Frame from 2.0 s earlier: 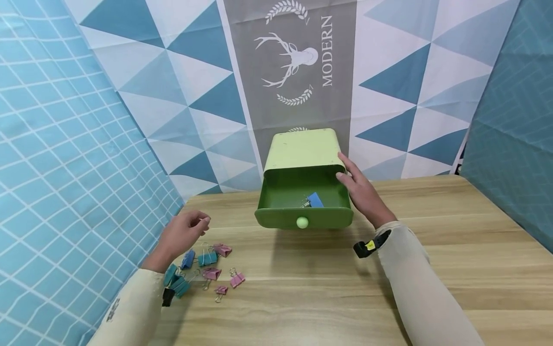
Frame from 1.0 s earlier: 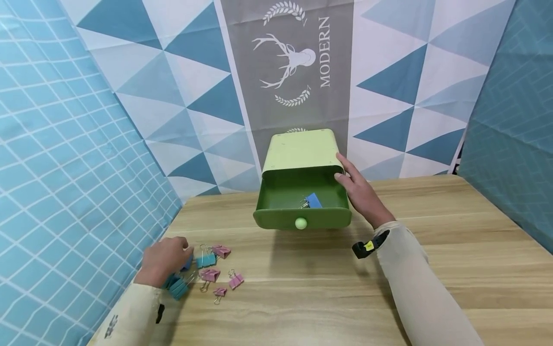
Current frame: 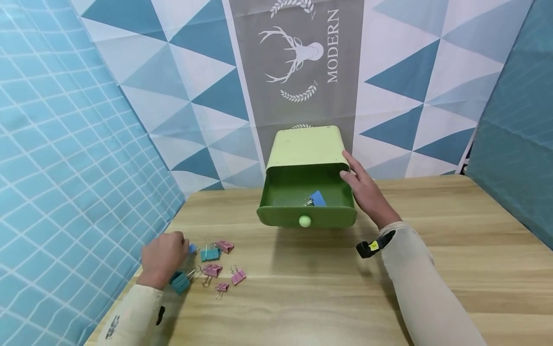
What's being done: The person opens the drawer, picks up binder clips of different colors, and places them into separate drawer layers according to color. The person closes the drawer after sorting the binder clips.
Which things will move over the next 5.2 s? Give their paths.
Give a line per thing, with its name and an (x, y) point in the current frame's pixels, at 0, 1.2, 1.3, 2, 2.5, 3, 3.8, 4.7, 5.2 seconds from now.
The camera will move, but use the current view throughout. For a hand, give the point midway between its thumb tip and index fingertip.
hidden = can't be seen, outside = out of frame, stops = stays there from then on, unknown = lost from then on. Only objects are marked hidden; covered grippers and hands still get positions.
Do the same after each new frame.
blue binder clip: (192, 250) (202, 238) (202, 237) (208, 231) (213, 224) (220, 216) (235, 202) (266, 187) (278, 189)
left hand: (173, 250) (187, 235) (188, 233) (191, 226) (193, 220) (201, 212) (215, 198) (246, 182) (261, 183)

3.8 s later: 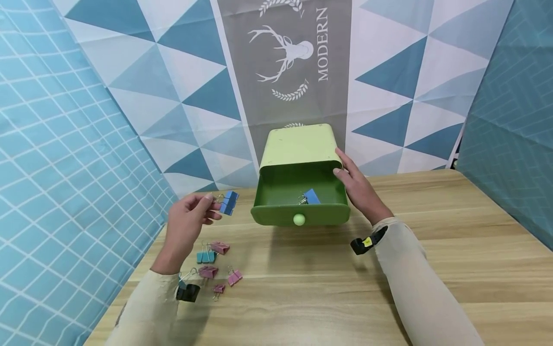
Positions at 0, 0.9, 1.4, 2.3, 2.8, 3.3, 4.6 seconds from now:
blue binder clip: (228, 203) (258, 187) (271, 189) (274, 195) (279, 203) stops
left hand: (207, 199) (238, 182) (254, 183) (261, 186) (261, 187) (257, 185) (251, 203)

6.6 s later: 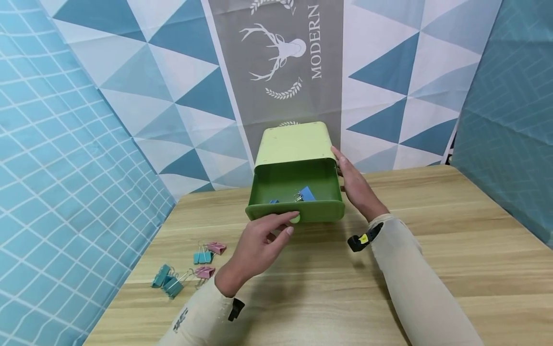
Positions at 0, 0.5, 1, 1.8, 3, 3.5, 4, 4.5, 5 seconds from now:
green drawer with round knob: (296, 194) (296, 190) (297, 185) (295, 181) (292, 174) stops
left hand: (292, 224) (291, 214) (294, 206) (290, 189) (286, 179) (282, 187) (287, 199) (291, 199) (294, 198)
right hand: (334, 152) (333, 152) (333, 152) (333, 151) (318, 157) stops

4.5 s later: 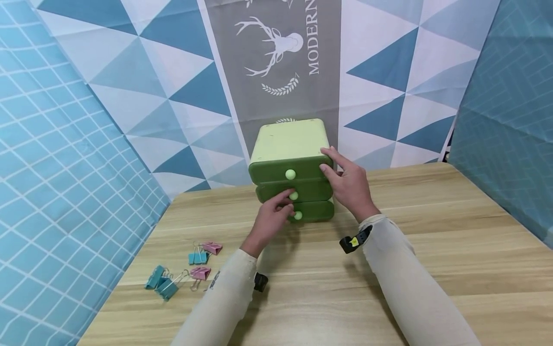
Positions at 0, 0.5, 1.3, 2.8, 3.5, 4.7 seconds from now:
green drawer with round knob: (295, 192) (294, 193) (294, 197) (294, 217) stops
left hand: (288, 198) (292, 196) (291, 205) (292, 247) (284, 256) (227, 262)

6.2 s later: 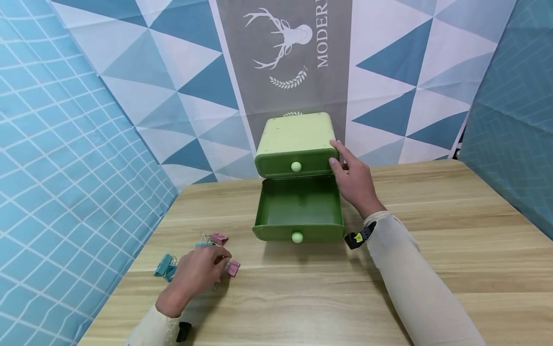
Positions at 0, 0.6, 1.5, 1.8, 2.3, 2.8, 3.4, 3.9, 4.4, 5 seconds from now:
pink binder clip: (233, 268) (233, 266) (231, 251) (232, 240) (235, 231) (249, 221) (278, 212) (291, 216) (300, 213) (316, 216)
left hand: (223, 262) (225, 258) (220, 244) (218, 233) (222, 223) (234, 213) (266, 205) (279, 209) (290, 203) (311, 206)

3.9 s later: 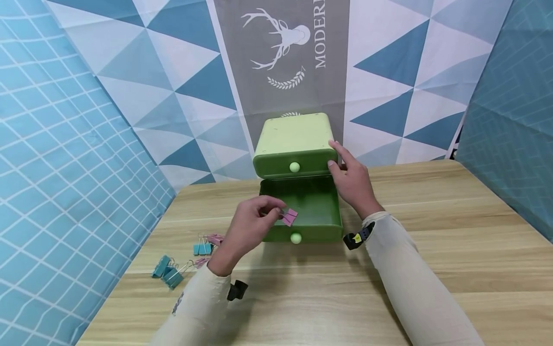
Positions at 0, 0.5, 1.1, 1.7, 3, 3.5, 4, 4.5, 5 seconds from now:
pink binder clip: (289, 217) (299, 214) (314, 217) (326, 220) hidden hidden hidden hidden hidden
left hand: (277, 210) (288, 203) (309, 207) (323, 214) (320, 210) (300, 207) (272, 209) (238, 218) (209, 230)

